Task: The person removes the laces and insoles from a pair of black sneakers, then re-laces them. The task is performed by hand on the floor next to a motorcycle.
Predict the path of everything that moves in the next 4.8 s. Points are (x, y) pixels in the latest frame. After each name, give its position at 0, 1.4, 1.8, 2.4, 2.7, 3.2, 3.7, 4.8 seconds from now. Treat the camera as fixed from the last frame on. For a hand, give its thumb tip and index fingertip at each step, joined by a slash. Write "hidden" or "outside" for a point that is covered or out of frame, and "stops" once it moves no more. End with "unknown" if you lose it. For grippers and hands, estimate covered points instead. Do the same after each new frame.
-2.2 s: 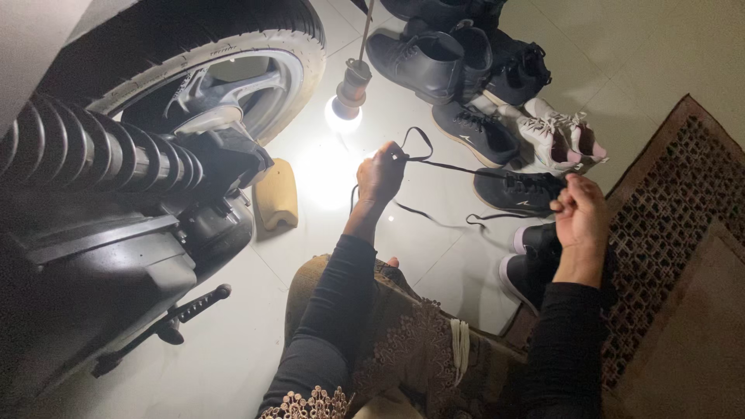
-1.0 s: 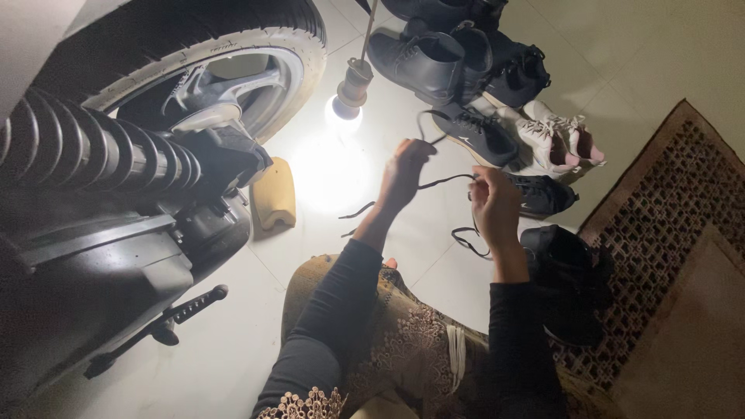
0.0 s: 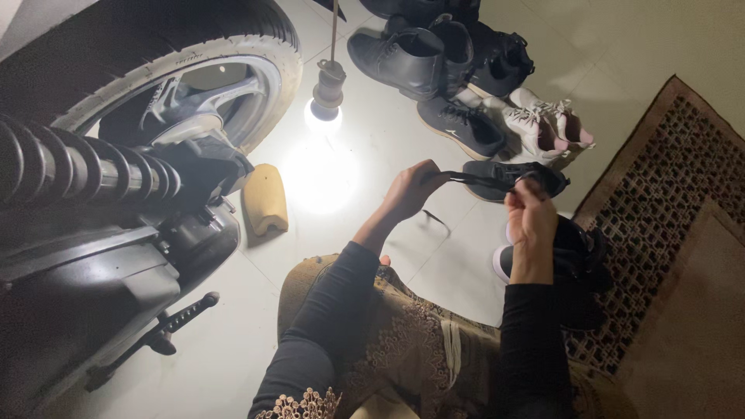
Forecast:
loose black shoelace: (471, 180) (512, 298) (504, 302) stops
black sneaker with white logo: (512, 180) (512, 180) (512, 180) (516, 183) (487, 183) (410, 171) (412, 177) (385, 172)
black sneaker with white logo: (461, 126) (461, 126) (461, 126) (461, 126) (461, 126) (461, 126) (469, 134) (424, 163)
black sneaker lace: (515, 176) (515, 176) (515, 176) (515, 176) (482, 177) (410, 165) (416, 176) (400, 174)
left hand: (445, 179)/(438, 180) (459, 232)/(458, 217) (449, 224)/(446, 205) (441, 218)/(436, 202) (442, 218)/(436, 201) (424, 206)/(420, 179) (435, 222)/(437, 221) (404, 198)/(406, 195)
right hand: (518, 183)/(530, 181) (524, 303)/(519, 289) (513, 285)/(510, 278) (520, 189)/(531, 173) (495, 188)/(498, 175) (435, 179)/(431, 168) (480, 165)/(488, 142) (407, 180)/(409, 168)

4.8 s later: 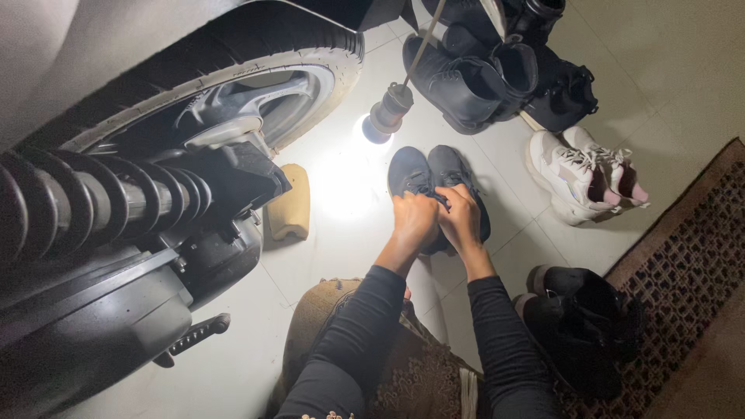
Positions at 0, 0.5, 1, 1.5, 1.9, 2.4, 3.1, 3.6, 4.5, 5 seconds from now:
black sneaker with white logo: (413, 192) (414, 199) (413, 205) (434, 232) (430, 231) (425, 228) stops
black sneaker lace: (428, 194) (428, 202) (423, 213) (450, 224) (457, 217) (446, 216) (481, 206) (459, 213) (445, 213) (433, 210)
left hand: (426, 219)/(429, 215) (419, 203)/(419, 197) (403, 214)/(405, 211) (424, 206)/(426, 207) (450, 232)/(448, 231) (448, 217)/(446, 219) (443, 226)/(448, 223) (445, 210)/(448, 204) (419, 178)/(419, 175) (371, 172)/(370, 171)
right hand: (435, 202)/(439, 190) (429, 208)/(429, 197) (436, 232)/(435, 228) (484, 214)/(485, 208) (480, 210)/(480, 200) (450, 216)/(453, 202) (543, 171)/(543, 173) (496, 203)/(501, 196) (487, 211)/(488, 197) (525, 222)/(537, 211)

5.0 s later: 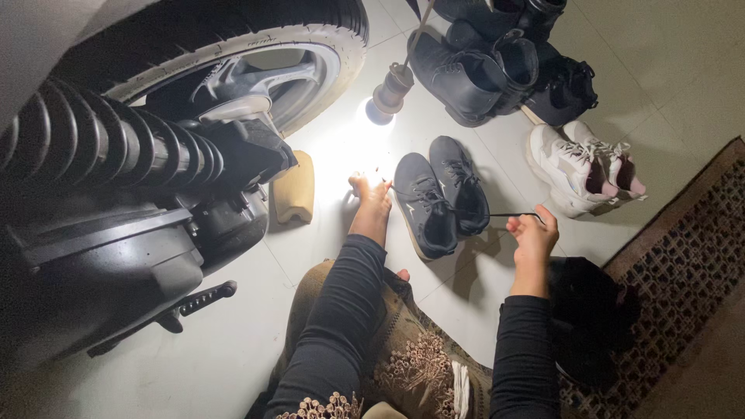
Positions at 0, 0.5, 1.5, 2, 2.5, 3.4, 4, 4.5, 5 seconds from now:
black sneaker with white logo: (425, 206) (423, 206) (425, 208) (423, 207) (424, 205) (420, 204) (424, 207) (423, 204) (409, 209)
black sneaker with white logo: (459, 184) (459, 184) (476, 187) stops
black sneaker lace: (435, 204) (434, 204) (434, 204) (430, 200) (433, 199) (425, 193) (452, 211) (458, 215) (445, 209)
left hand: (376, 166)/(375, 166) (434, 217)/(424, 204) (425, 225)/(413, 211) (425, 224)/(412, 212) (426, 224)/(412, 211) (426, 227)/(411, 211) (431, 223)/(414, 208) (424, 206)/(419, 203) (435, 186)/(428, 175)
right hand: (523, 218)/(535, 207) (449, 220)/(459, 216) (484, 208)/(490, 202) (443, 202)/(443, 199) (445, 200)/(449, 197) (425, 202)/(434, 194) (508, 212)/(512, 200) (495, 224)/(507, 217) (440, 236)/(442, 228)

